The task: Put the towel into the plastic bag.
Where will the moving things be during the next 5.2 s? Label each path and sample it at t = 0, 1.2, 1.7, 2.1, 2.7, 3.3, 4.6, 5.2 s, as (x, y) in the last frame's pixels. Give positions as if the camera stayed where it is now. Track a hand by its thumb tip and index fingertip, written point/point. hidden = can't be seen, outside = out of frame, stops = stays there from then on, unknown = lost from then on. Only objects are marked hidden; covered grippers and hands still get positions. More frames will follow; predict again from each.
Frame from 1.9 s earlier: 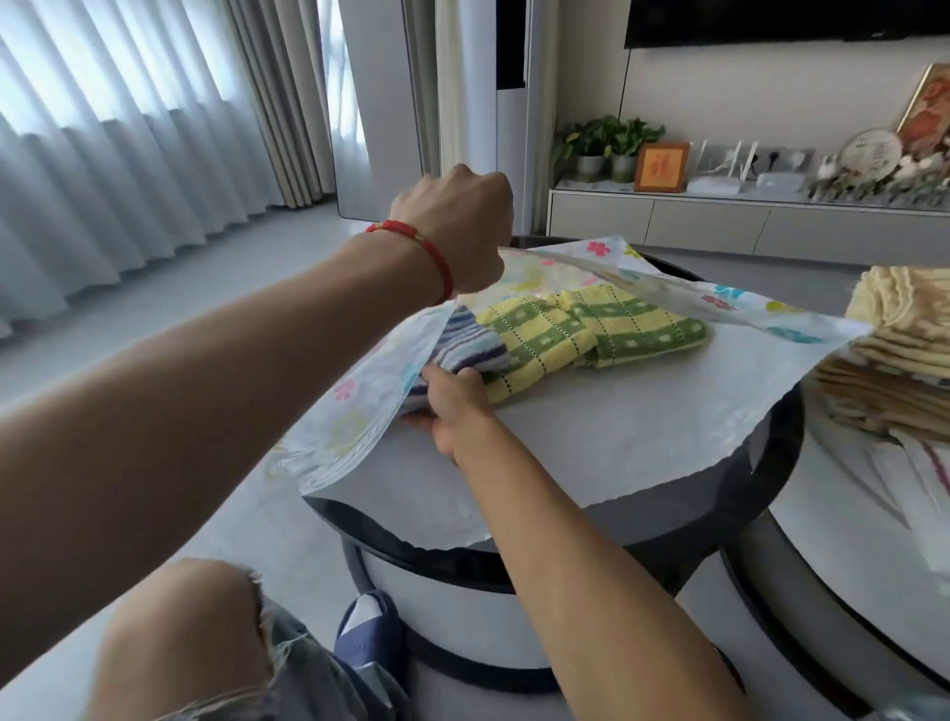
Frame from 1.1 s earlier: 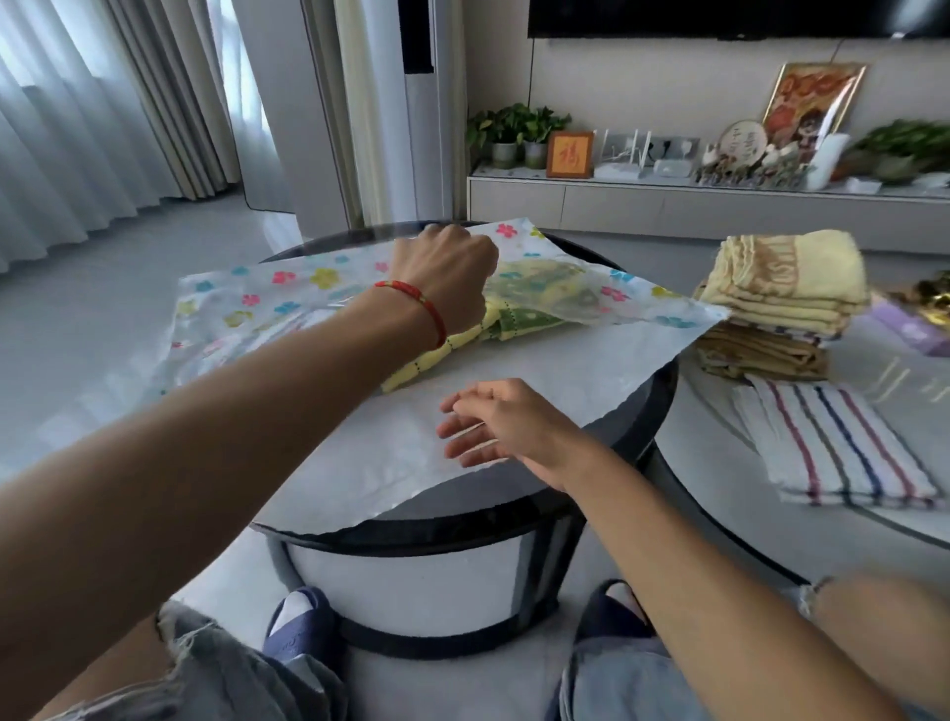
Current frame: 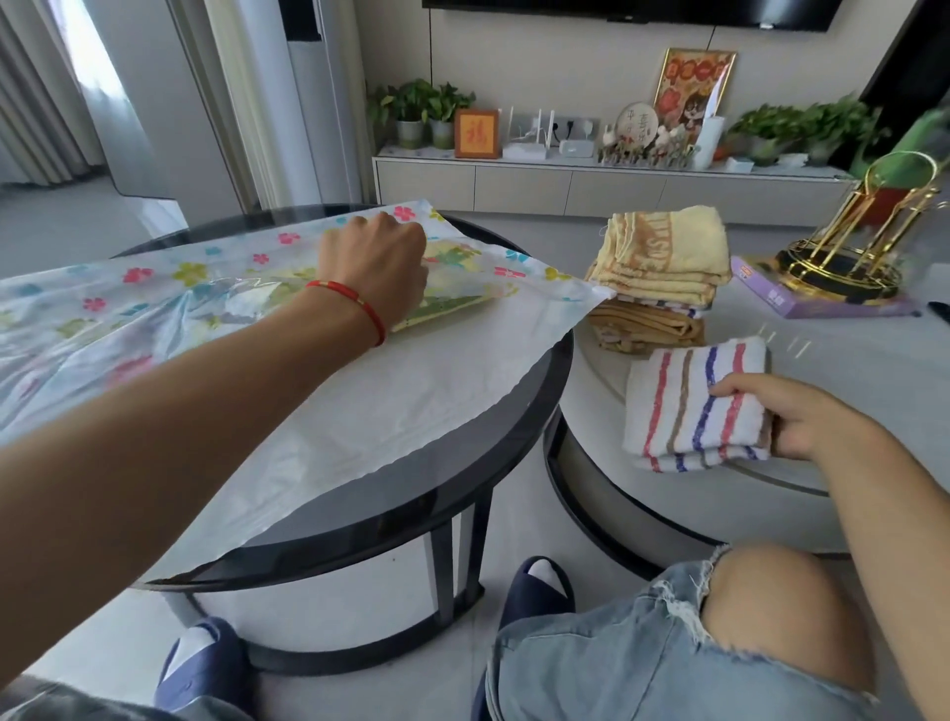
floral plastic bag: (282, 320) (310, 348) (293, 357) (307, 338) (317, 343) (290, 352) (297, 334) (302, 335)
white towel with red, blue and brown stripes: (698, 401) (383, 282) (411, 302) (411, 302) (411, 302) (411, 302) (411, 302) (392, 262)
yellow towel with orange lettering: (665, 242) (665, 242) (665, 242) (665, 242) (671, 234) (536, 365) (307, 283) (305, 332)
left hand: (417, 257)/(399, 255) (392, 185)/(375, 185) (393, 213)/(403, 198) (463, 231)/(469, 216) (452, 229)/(465, 216) (342, 172)/(356, 181) (356, 164)/(358, 186) (363, 167)/(362, 186)
right hand: (705, 398)/(701, 399) (392, 295)/(418, 295) (473, 325)/(466, 344) (694, 256)/(714, 257) (707, 221)/(718, 223) (597, 363)/(547, 325) (280, 312)/(297, 317) (389, 313)/(391, 280)

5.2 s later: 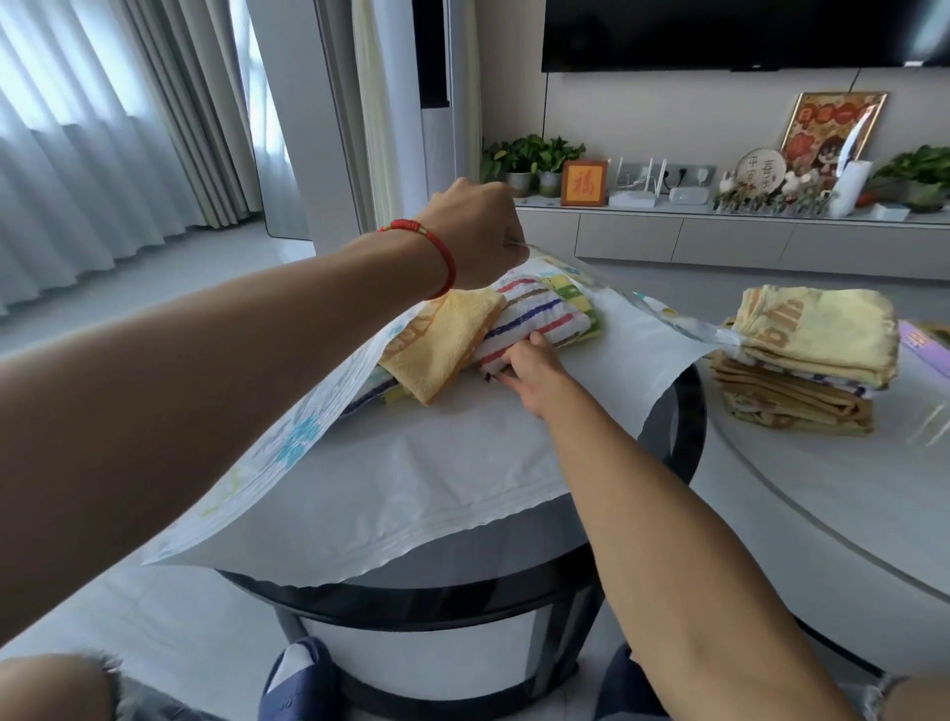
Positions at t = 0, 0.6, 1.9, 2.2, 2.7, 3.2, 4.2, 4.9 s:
floral plastic bag: (445, 387) (443, 402) (438, 389) (433, 390) (433, 397) (432, 404) (434, 405) (440, 390)
white towel with red, blue and brown stripes: (527, 318) (547, 335) stops
yellow towel with orange lettering: (816, 332) (816, 332) (804, 452) (547, 378) (557, 378) (567, 396) stops
white towel with red, blue and brown stripes: (824, 381) (824, 381) (824, 381) (824, 381) (824, 381) (824, 381) (871, 348) (436, 409)
left hand: (522, 234)/(516, 250) (561, 271)/(567, 265) (577, 260)/(554, 256) (571, 252)/(552, 249) (577, 255)/(556, 249) (610, 278)/(611, 272) (546, 292)/(567, 262) (446, 244)/(446, 240)
right hand: (512, 364)/(513, 331) (748, 357)/(734, 377) (890, 432)/(809, 374) (585, 377)/(568, 358) (545, 415)/(542, 385) (815, 362)/(787, 367) (901, 339)/(883, 311) (433, 431)/(434, 405)

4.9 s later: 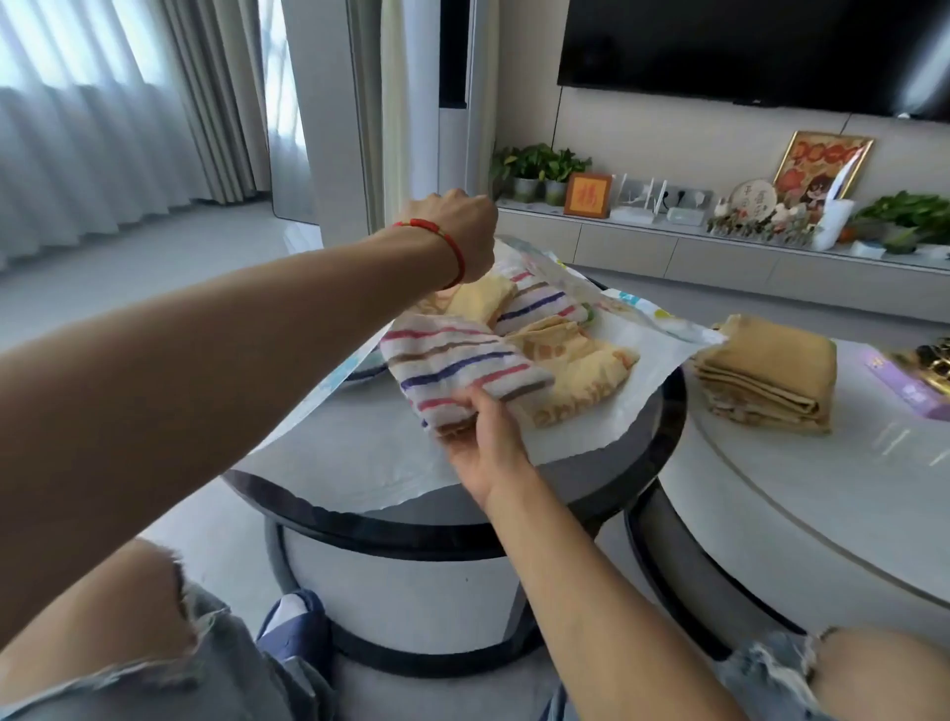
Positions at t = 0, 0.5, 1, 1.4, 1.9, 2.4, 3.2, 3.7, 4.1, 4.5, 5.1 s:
floral plastic bag: (460, 357) (466, 360) (467, 360) (476, 358) (475, 368) (481, 359) (468, 358) (464, 336) (471, 341) (475, 351) (469, 353)
white towel with red, blue and brown stripes: (460, 369) (425, 368) (420, 381) (421, 382) (443, 400) (443, 400) (443, 400) (443, 400) (443, 400) (443, 400) (435, 355)
plain mustard towel: (769, 361) (769, 361) (769, 361) (769, 361) (769, 361) (795, 347) (840, 414) (465, 418) (353, 370) (355, 389) (351, 388)
left hand: (479, 228)/(478, 226) (486, 230)/(497, 223) (492, 231)/(497, 226) (498, 251)/(515, 232) (615, 295)/(603, 277) (641, 302)/(632, 283) (510, 293)/(549, 252) (373, 295)/(378, 280) (367, 259)/(380, 249) (389, 288)/(397, 281) (405, 277)/(408, 267)
right hand: (452, 392)/(451, 372) (417, 380)/(426, 382) (449, 406)/(453, 425) (461, 399)/(449, 388) (823, 372)/(811, 391) (786, 379)/(818, 388) (875, 445)/(843, 403) (507, 436)/(475, 409) (298, 412)/(283, 406) (328, 411)/(329, 419) (413, 378)/(414, 379)

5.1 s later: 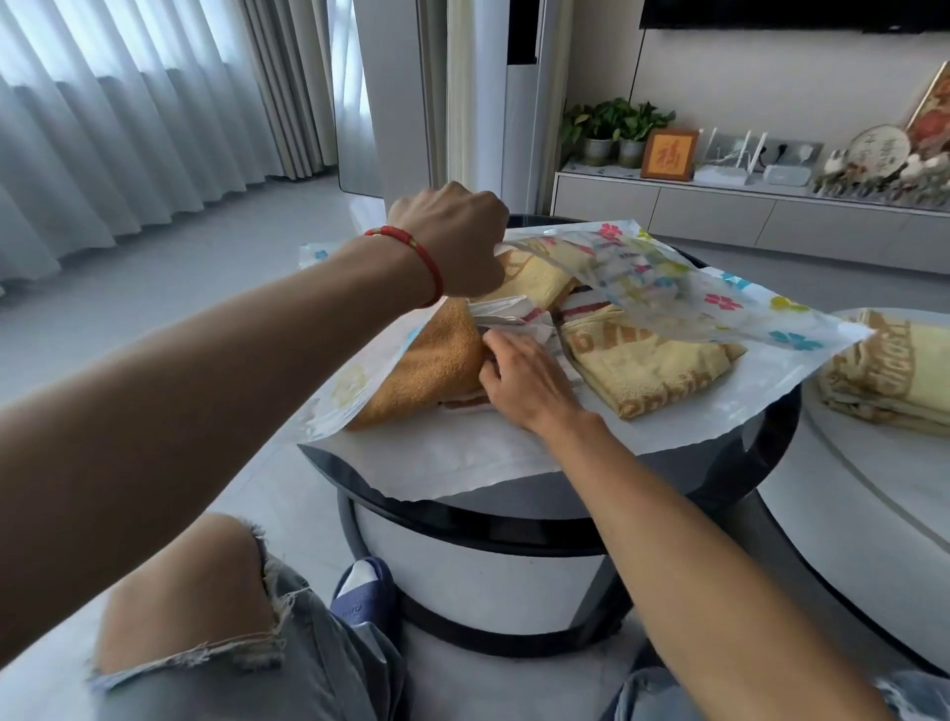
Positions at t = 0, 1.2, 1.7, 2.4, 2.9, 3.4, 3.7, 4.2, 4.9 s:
floral plastic bag: (557, 334) (525, 299) (569, 291) (540, 331) (547, 330) (541, 335) (543, 323) (553, 312) (551, 322)
white towel with red, blue and brown stripes: (512, 334) hidden hidden (528, 365) stops
yellow towel with orange lettering: (891, 364) (891, 364) (932, 356) outside (663, 318) (703, 340) stops
white towel with pastel stripes: hidden hidden hidden outside outside outside outside (906, 358) outside
left hand: (489, 250)/(492, 239) (674, 305)/(687, 288) (737, 272)/(729, 278) (680, 242)/(662, 231) (675, 192)/(659, 197) (681, 230)/(679, 226) (728, 257)/(718, 249) (774, 286)/(747, 278) (700, 276)/(735, 269)
right hand: (489, 358)/(489, 359) (931, 373)/(923, 395) (922, 396)/outside outside (667, 336)/(659, 312) (723, 377)/(711, 390) (938, 383)/(913, 398) (944, 382)/outside outside

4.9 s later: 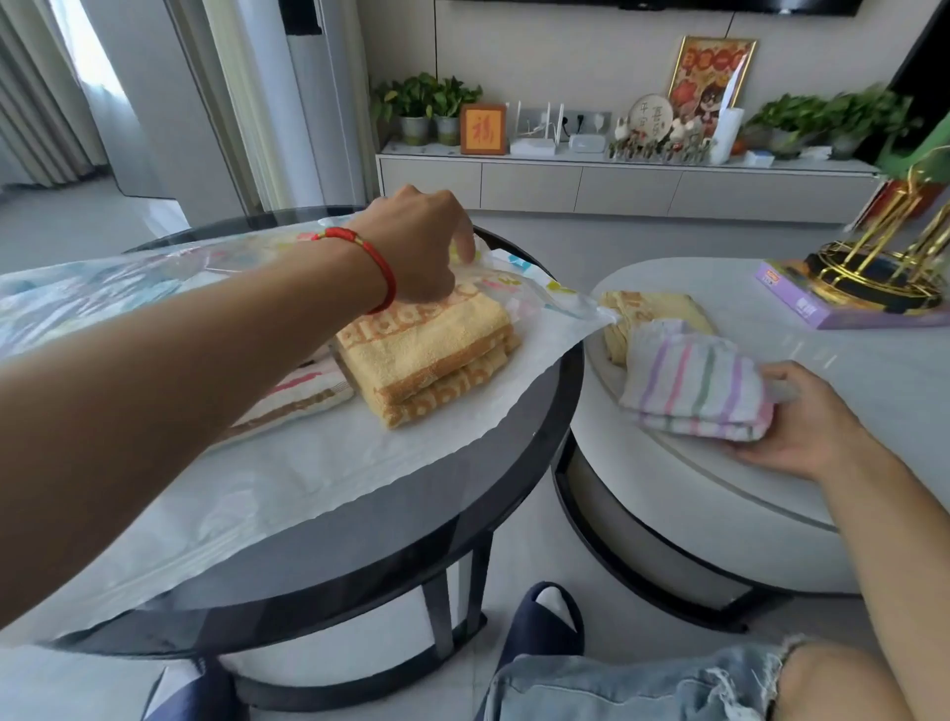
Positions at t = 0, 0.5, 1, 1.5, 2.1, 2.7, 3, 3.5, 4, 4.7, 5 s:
floral plastic bag: (275, 349) (276, 370) (267, 354) (264, 358) (262, 316) (286, 314) (273, 323) (272, 380) (262, 363) (233, 347) (220, 351)
white towel with pastel stripes: (701, 387) (721, 437) (283, 371) (303, 353) (303, 353) (303, 353) (303, 353) (303, 353) (303, 353) (303, 353) hidden
yellow towel with orange lettering: (653, 317) (653, 317) (653, 317) (653, 317) (653, 317) (660, 339) (695, 407) (703, 434) (345, 496) (357, 332) (269, 319)
left hand: (435, 268)/(474, 255) (287, 265)/(316, 226) (236, 200)/(237, 181) (268, 231)/(284, 206) (478, 275)/(502, 263) (498, 276)/(518, 268) (457, 275)/(483, 262) (341, 259)/(328, 240) (313, 206)/(320, 206) (335, 271)/(345, 272) (349, 359)/(371, 338)
right hand: (739, 374)/(702, 369) (766, 416)/(715, 395) (320, 370)/(298, 351) (315, 411)/(300, 422) (691, 373)/(700, 379) (678, 365)/(709, 371) (712, 437)/(714, 417) (719, 409)/(702, 402) (399, 476)/(368, 435) (281, 346)/(269, 373) (356, 455)/(357, 441)

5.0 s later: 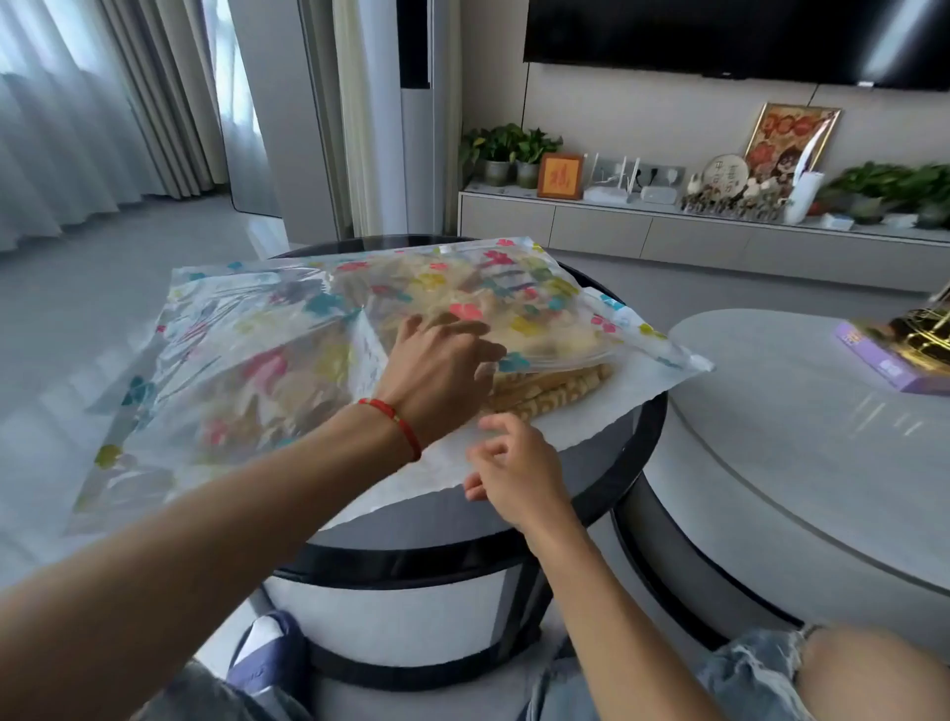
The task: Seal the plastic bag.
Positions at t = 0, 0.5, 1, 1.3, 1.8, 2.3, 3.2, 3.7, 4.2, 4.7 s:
floral plastic bag: (393, 342) (398, 347) (379, 341) (368, 326) (370, 330) (379, 337) (418, 335) (413, 335) (411, 338) (421, 342)
yellow towel with orange lettering: (557, 394) (557, 394) (509, 400) (490, 383) (504, 371) stops
yellow towel with orange lettering: (552, 349) (552, 349) (519, 353) (512, 337) (512, 326) stops
left hand: (492, 360)/(506, 346) (413, 407)/(468, 385) (408, 376)/(422, 360) (406, 342)/(422, 328) (397, 375)/(420, 357) (508, 430)/(550, 375) (637, 430)/(641, 433) (633, 444)/(626, 446) (619, 426)/(621, 434) (607, 407)/(598, 422)
right hand: (476, 443)/(475, 432) (540, 456)/(540, 428) (405, 436)/(415, 378) (397, 402)/(414, 364) (462, 448)/(457, 421) (675, 381)/(664, 391) (665, 418)/(672, 442) (641, 436)/(670, 447) (664, 424)/(677, 442) (671, 397)/(697, 418)

